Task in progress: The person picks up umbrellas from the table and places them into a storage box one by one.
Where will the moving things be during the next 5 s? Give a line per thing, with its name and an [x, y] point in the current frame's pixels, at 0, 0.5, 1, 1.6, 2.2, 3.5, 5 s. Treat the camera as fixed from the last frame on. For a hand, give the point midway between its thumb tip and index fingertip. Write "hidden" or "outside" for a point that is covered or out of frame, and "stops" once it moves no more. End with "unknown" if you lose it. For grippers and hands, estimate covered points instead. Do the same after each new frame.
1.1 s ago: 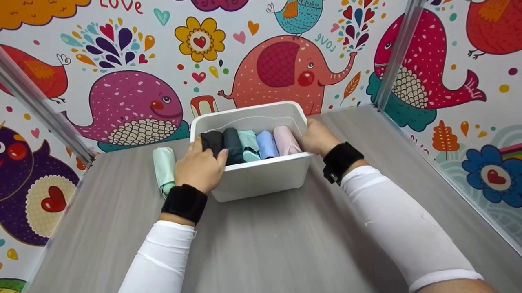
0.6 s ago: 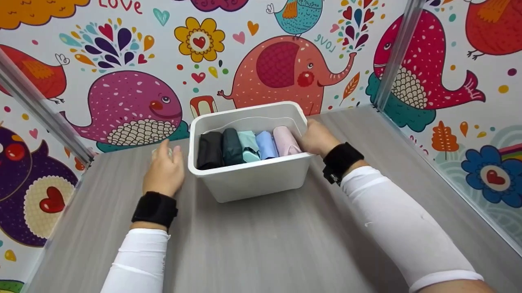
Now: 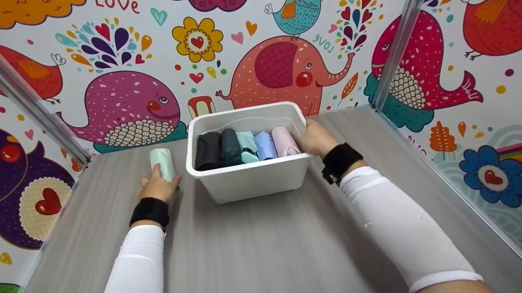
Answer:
pale mint green folded umbrella: [163, 169] [164, 170] [164, 171] [162, 177] [162, 179] [157, 138] [252, 130]
left hand: [167, 174] [173, 179] [173, 183] [168, 191] [165, 193] [153, 154] [250, 139]

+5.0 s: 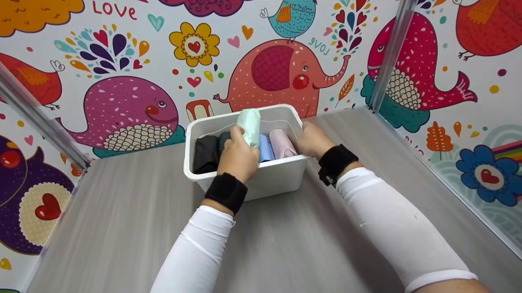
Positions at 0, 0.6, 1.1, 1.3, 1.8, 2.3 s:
pale mint green folded umbrella: [248, 133] [259, 141] stops
left hand: [247, 142] [256, 145] [264, 148] [266, 149] [263, 154] [265, 149]

